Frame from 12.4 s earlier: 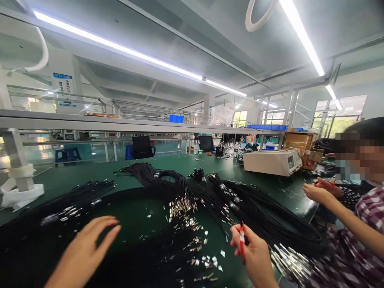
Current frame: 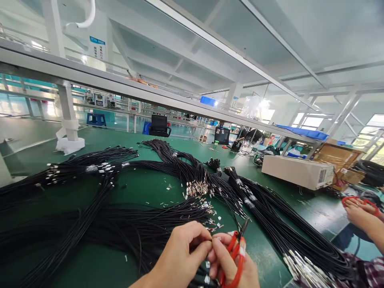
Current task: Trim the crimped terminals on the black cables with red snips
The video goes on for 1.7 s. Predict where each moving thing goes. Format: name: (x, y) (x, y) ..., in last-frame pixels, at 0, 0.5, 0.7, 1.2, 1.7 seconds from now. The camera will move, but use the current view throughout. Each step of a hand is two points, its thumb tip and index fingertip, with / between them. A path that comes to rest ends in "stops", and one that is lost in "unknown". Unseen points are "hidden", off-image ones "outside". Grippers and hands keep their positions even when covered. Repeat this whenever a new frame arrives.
red-handled snips: (235, 251) (238, 253) (239, 253) (242, 255) hidden
black cable with crimped terminal: (212, 239) (213, 244) (212, 249) (213, 246) (214, 251)
left hand: (216, 241)/(216, 254) (214, 244)/(214, 256) (215, 248)/(214, 264) (207, 245)/(211, 255) (209, 246)/(212, 263)

